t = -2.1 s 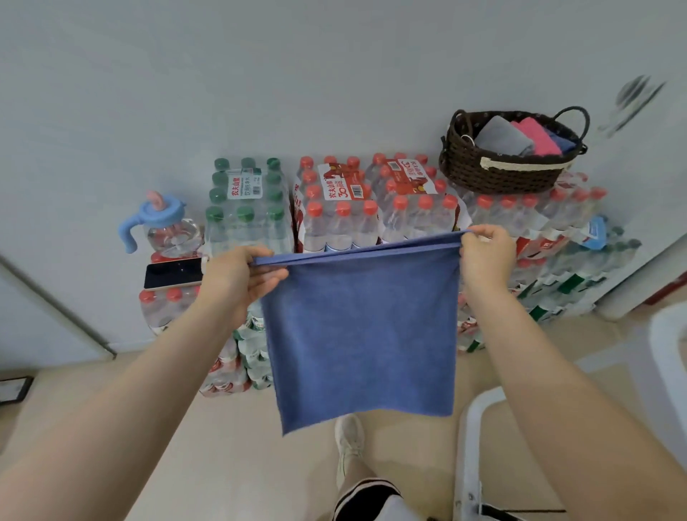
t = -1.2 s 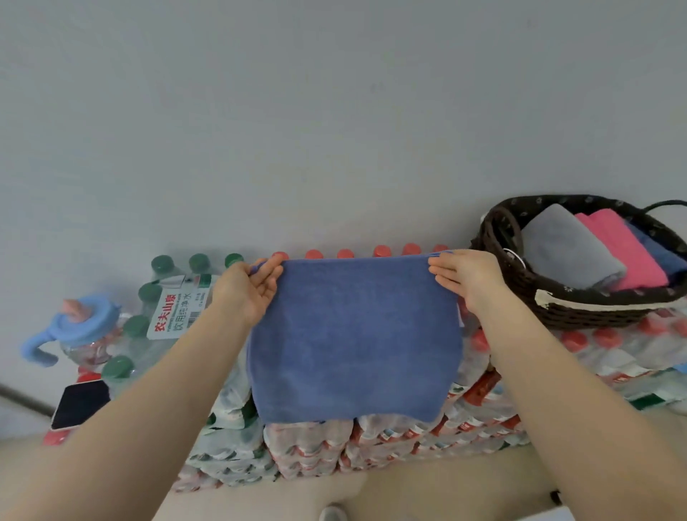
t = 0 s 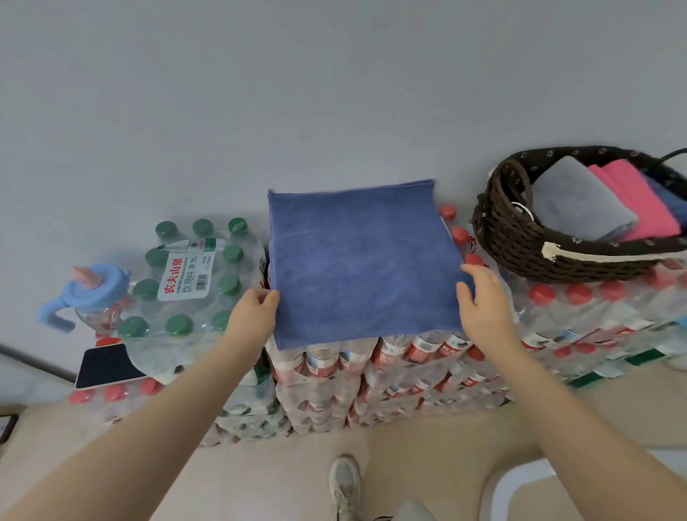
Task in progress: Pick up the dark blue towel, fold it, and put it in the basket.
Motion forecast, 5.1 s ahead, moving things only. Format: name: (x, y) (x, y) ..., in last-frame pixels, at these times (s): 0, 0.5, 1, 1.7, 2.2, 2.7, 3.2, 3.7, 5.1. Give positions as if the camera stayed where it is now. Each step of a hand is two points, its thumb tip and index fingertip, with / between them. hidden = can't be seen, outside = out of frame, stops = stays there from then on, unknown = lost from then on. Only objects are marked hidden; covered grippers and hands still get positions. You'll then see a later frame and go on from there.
dark blue towel: (363, 266) (365, 270) (369, 308) (376, 279) (367, 265) (364, 258) (363, 253) (374, 257) (320, 259)
left hand: (275, 287)/(278, 298) (286, 310)/(279, 320) (259, 345)/(278, 331) (295, 268)/(294, 266) (290, 216)/(300, 227) (283, 213)/(278, 230) (359, 245)/(339, 221) (357, 241)/(323, 213) (295, 236)/(297, 206)
right hand: (459, 281)/(463, 262) (465, 299)/(470, 297) (500, 351)/(484, 338) (488, 267)/(478, 258) (449, 228)/(451, 241) (447, 219)/(447, 225) (356, 252)/(352, 226) (431, 237)/(457, 219) (330, 234)/(335, 230)

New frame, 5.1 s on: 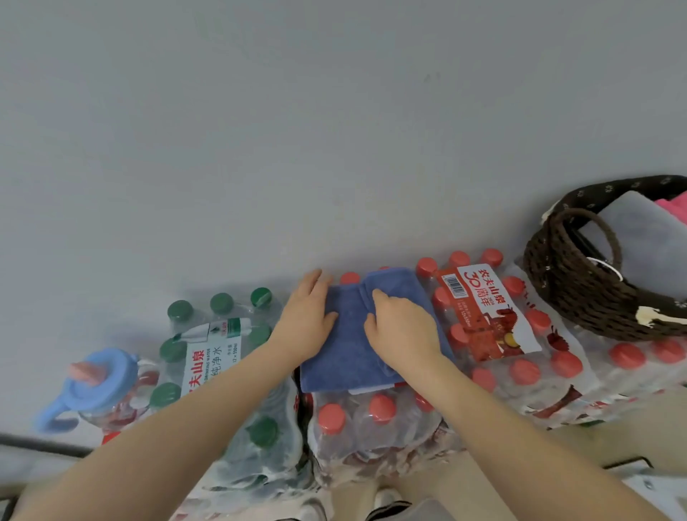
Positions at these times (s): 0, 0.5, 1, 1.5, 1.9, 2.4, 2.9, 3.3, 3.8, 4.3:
dark blue towel: (363, 333) (356, 333) (363, 324) (407, 330) (410, 328) (399, 329) (442, 307) (599, 249) (677, 211) (650, 244)
left hand: (331, 308)/(328, 269) (318, 317)/(319, 322) (348, 280)/(346, 282) (402, 303)/(418, 309) (420, 346)/(422, 291) (399, 358)/(418, 291) (408, 298)/(413, 272) (558, 220)/(565, 181) (673, 184)/(650, 176) (614, 235)/(587, 219)
right hand: (374, 305)/(377, 297) (353, 312)/(367, 275) (356, 313)/(363, 294) (388, 294)/(396, 303) (423, 330)/(429, 310) (415, 330)/(436, 317) (476, 295)/(467, 305) (583, 272)/(571, 267) (674, 231)/(678, 204) (636, 274)/(629, 219)

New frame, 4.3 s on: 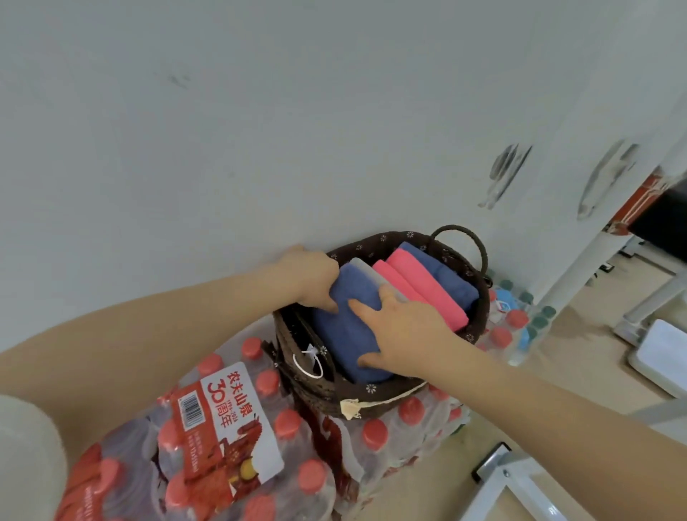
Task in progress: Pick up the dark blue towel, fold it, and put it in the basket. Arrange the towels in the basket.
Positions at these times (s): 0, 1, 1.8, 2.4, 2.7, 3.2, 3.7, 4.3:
dark blue towel: (354, 320) (354, 311) (360, 340) stops
left hand: (339, 308)/(315, 296) (322, 344)/(298, 345) outside unknown
right hand: (355, 351)/(345, 291) (350, 349)/(330, 329) outside unknown

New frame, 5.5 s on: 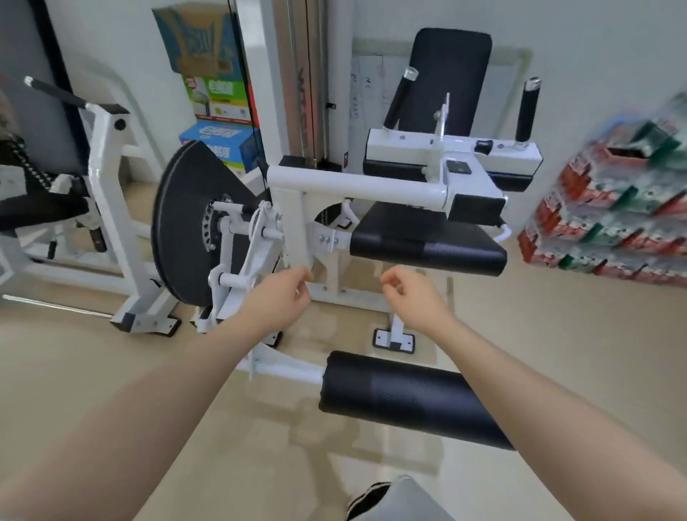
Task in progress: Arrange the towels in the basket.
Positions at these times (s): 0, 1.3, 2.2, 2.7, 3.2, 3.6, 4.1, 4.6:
left hand: (303, 284)/(312, 276) (475, 310)/(486, 292) outside outside outside outside outside outside
right hand: (384, 281)/(378, 276) (558, 353)/(559, 332) outside outside outside outside outside outside

